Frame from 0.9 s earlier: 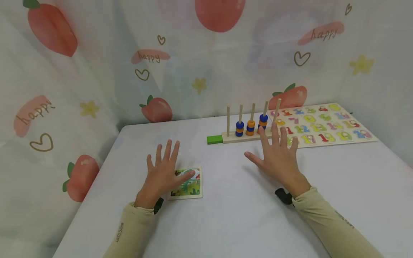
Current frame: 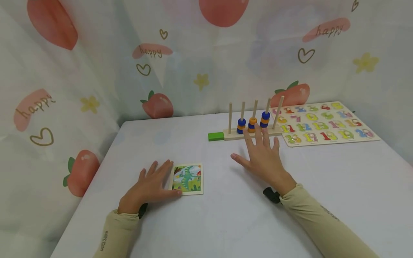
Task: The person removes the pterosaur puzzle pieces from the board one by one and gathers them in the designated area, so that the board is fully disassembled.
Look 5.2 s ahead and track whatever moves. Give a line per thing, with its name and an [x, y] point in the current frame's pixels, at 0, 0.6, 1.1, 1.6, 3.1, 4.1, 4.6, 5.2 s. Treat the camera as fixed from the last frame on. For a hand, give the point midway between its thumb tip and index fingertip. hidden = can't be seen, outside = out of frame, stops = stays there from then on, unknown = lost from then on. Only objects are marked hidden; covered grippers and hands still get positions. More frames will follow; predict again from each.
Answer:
brown and green corner puzzle piece: [178, 170] [178, 170] [178, 170] [178, 170] [177, 167] [189, 161] [205, 157] [223, 154]
right hand: [246, 143] [217, 151] [192, 162] [184, 171] [185, 167] [198, 158] [213, 155] [232, 151]

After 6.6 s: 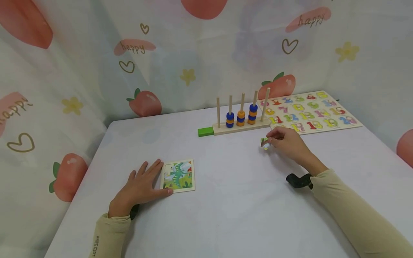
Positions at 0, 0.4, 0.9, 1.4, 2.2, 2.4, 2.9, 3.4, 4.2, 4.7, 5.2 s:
brown and green corner puzzle piece: [265, 143] [280, 142] [295, 140] stops
right hand: [274, 139] [289, 138] [303, 135] [305, 136] [295, 133] [288, 132] [263, 135] [237, 142] [201, 155] [185, 165] [180, 169]

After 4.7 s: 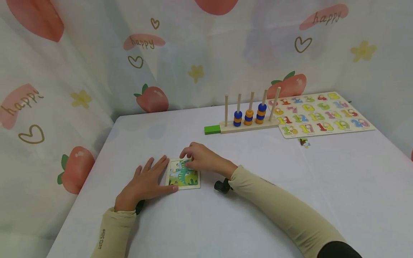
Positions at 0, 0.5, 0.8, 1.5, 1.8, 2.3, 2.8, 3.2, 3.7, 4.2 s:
teal and white pterosaur puzzle piece: [183, 164] [183, 164] [183, 164] [183, 164] [182, 162] [182, 162] [184, 161] [190, 158] [206, 153] [230, 148]
right hand: [191, 162] [186, 167] [186, 168] [186, 167] [186, 168] [189, 160] [192, 158] [200, 155] [216, 151] [240, 146]

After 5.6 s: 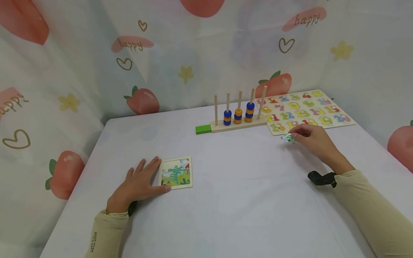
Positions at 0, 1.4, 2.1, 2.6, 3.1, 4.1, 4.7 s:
teal and white pterosaur puzzle piece: [288, 138] [304, 138] hidden hidden [303, 139] stops
right hand: [296, 133] [316, 133] [294, 126] [275, 131] [254, 135] [212, 150] [194, 162]

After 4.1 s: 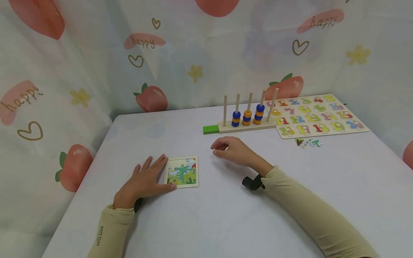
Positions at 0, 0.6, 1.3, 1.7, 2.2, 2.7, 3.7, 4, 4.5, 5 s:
pale blue and red corner puzzle piece: [192, 162] [192, 162] [192, 162] [192, 162] [192, 162] [190, 162] [195, 155] [205, 153] [222, 149] [244, 144]
right hand: [220, 151] [201, 162] [196, 166] [196, 167] [196, 167] [196, 160] [204, 154] [215, 150] [231, 145] [253, 140]

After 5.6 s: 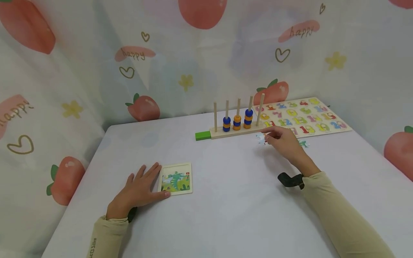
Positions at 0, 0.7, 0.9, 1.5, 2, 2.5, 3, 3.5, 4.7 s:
pale blue and red corner puzzle piece: [261, 138] [296, 133] [305, 133] [319, 138] [316, 142] stops
right hand: [270, 134] [305, 129] [314, 127] [330, 134] [326, 139] [322, 129] [290, 126] [261, 129] [191, 158]

